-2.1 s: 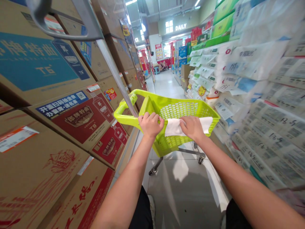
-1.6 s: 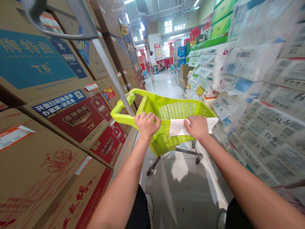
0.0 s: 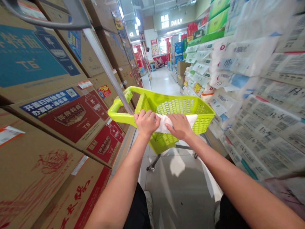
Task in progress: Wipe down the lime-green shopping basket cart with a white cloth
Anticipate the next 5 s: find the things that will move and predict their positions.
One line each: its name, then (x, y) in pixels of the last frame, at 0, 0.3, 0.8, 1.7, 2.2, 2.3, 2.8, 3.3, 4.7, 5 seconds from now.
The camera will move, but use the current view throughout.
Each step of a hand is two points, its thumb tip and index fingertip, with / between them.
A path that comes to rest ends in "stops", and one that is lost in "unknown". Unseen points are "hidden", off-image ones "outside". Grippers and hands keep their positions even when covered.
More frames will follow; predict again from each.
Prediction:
white cloth: (174, 123) (191, 121) (188, 122) (177, 121) (179, 122) (179, 121) (186, 121) (192, 122) (196, 121) (190, 123)
left hand: (155, 116)/(154, 120) (154, 114)/(152, 120) (153, 114)/(152, 120) (158, 114)/(157, 119) (161, 114)/(159, 115) (160, 114)/(158, 117) (161, 116)/(159, 119) (158, 117)/(155, 119) (151, 112)/(150, 119) (158, 115)/(156, 121)
right hand: (165, 124)/(167, 117) (188, 116)/(189, 118) (184, 115)/(185, 118) (164, 120)/(164, 113) (173, 120)/(175, 118) (177, 118)/(179, 119) (166, 120)/(168, 118) (171, 119)/(176, 118) (196, 116)/(196, 119) (177, 117)/(178, 121)

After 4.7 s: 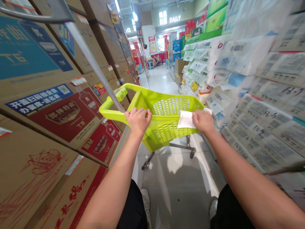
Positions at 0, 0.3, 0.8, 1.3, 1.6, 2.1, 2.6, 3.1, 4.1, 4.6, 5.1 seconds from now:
white cloth: (193, 119) (186, 121) (190, 120) (182, 121) (180, 121) (185, 121) (187, 120) (182, 121) (181, 122) (182, 122) (178, 122)
left hand: (148, 110)/(147, 118) (155, 113)/(153, 119) (146, 112)/(146, 119) (159, 115)/(155, 120) (158, 116)/(155, 119) (156, 115)/(155, 118) (150, 113)/(149, 116) (157, 116)/(156, 119) (158, 118)/(156, 119) (141, 110)/(141, 114) (153, 117)/(154, 119)
right hand: (192, 114)/(193, 117) (174, 115)/(175, 119) (186, 114)/(188, 118) (167, 116)/(168, 119) (171, 116)/(174, 119) (172, 116)/(175, 118) (178, 116)/(182, 117) (161, 119)/(164, 118) (160, 117)/(162, 118) (179, 118)/(181, 119) (160, 117)/(160, 119)

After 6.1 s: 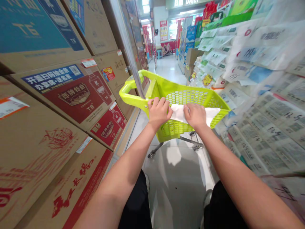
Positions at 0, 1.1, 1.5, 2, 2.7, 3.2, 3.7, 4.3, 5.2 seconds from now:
lime-green shopping cart: (173, 103) (173, 103) (173, 101) (168, 106) (163, 103) (161, 107) (163, 107) (165, 105) (167, 107)
white cloth: (194, 114) (203, 110) (189, 112) (194, 109) (212, 96) (191, 98) (196, 97) (210, 94) (204, 102)
left hand: (169, 107)/(167, 107) (135, 96)/(128, 87) (138, 100)/(133, 96) (149, 113)/(140, 105) (150, 100)/(140, 90) (157, 109)/(152, 94) (149, 105)/(145, 87) (133, 99)/(137, 96) (153, 109)/(159, 96)
right hand: (185, 107)/(186, 110) (203, 103)/(201, 105) (170, 110)/(172, 103) (182, 106)/(178, 104) (233, 79)/(212, 79) (186, 90)/(188, 98) (191, 96)/(190, 99) (193, 78)/(201, 92) (171, 96)/(182, 102)

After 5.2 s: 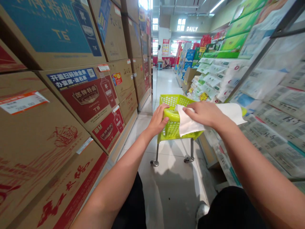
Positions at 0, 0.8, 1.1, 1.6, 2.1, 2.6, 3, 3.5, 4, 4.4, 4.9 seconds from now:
lime-green shopping cart: (177, 118) (186, 121) (183, 122) (179, 126) (186, 122) (185, 124) (184, 123) (187, 121) (186, 123) (190, 122) (190, 120)
white cloth: (208, 118) (216, 124) (222, 118) (235, 128) (215, 133) (233, 127) (232, 130) (208, 131) (232, 129) (193, 135) (214, 130)
left hand: (168, 119)/(171, 109) (181, 124)/(186, 111) (169, 122)/(168, 110) (164, 128)/(155, 124) (166, 131)/(159, 129) (166, 129)/(158, 127) (165, 130)/(156, 126) (171, 135)/(163, 132) (168, 134)/(162, 130) (169, 134)/(167, 131) (173, 136)/(167, 132)
right hand: (182, 110)/(189, 116) (202, 120)/(214, 127) (231, 105)/(239, 120) (205, 123)/(211, 126) (185, 127)/(188, 131) (221, 119)/(227, 116) (225, 120)/(227, 114) (184, 133)/(187, 124) (216, 125)/(218, 120) (170, 135)/(170, 128) (190, 130)/(192, 128)

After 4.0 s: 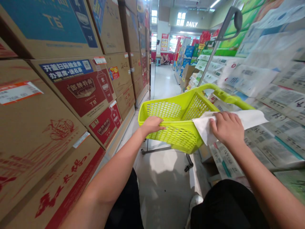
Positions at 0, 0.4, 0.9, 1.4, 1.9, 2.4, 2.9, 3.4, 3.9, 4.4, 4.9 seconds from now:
lime-green shopping cart: (183, 118) (187, 117) (187, 115) (187, 117) (190, 117) (187, 118) (190, 116) stops
white cloth: (226, 123) (190, 129) (209, 125) (215, 124) (195, 128) (220, 123) (199, 127) (196, 125) (185, 129) (190, 129) (188, 130)
left hand: (165, 129)/(160, 125) (166, 129)/(165, 126) (170, 131)/(165, 127) (163, 134)/(158, 124) (163, 135)/(158, 133) (158, 132)/(152, 130) (163, 133)/(155, 131) (161, 132)/(154, 130) (172, 127)/(168, 124) (172, 126)/(166, 130) (170, 124)/(169, 130)
right hand: (212, 120)/(214, 115) (167, 129)/(167, 122) (187, 125)/(189, 123) (198, 121)/(199, 124) (167, 131)/(175, 129) (191, 120)/(200, 121) (180, 122)/(186, 125) (172, 130)/(175, 119) (182, 123)/(185, 120) (187, 121)/(186, 116) (183, 123)/(182, 121)

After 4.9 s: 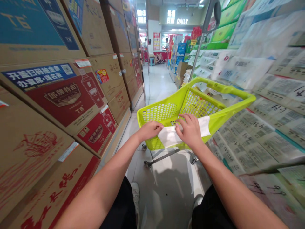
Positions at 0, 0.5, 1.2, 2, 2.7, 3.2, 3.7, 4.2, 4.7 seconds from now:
lime-green shopping cart: (184, 113) (186, 115) (185, 115) (185, 114) (180, 116) (173, 116) (173, 111) stops
white cloth: (183, 132) (191, 130) (201, 127) (185, 135) (186, 134) (177, 133) (182, 128) (179, 134) (174, 134)
left hand: (164, 126)/(163, 132) (153, 130)/(149, 134) (158, 128)/(152, 133) (159, 129)/(153, 132) (155, 135)/(149, 137) (159, 131)/(154, 136) (157, 135)/(152, 130) (165, 135)/(159, 133) (165, 123)/(163, 128)
right hand: (177, 124)/(176, 122) (182, 122)/(183, 127) (192, 122)/(192, 125) (174, 132)/(175, 133) (172, 135)/(174, 132) (172, 131)/(172, 129) (178, 126)/(177, 123) (176, 137)/(178, 134) (173, 135)/(174, 124)

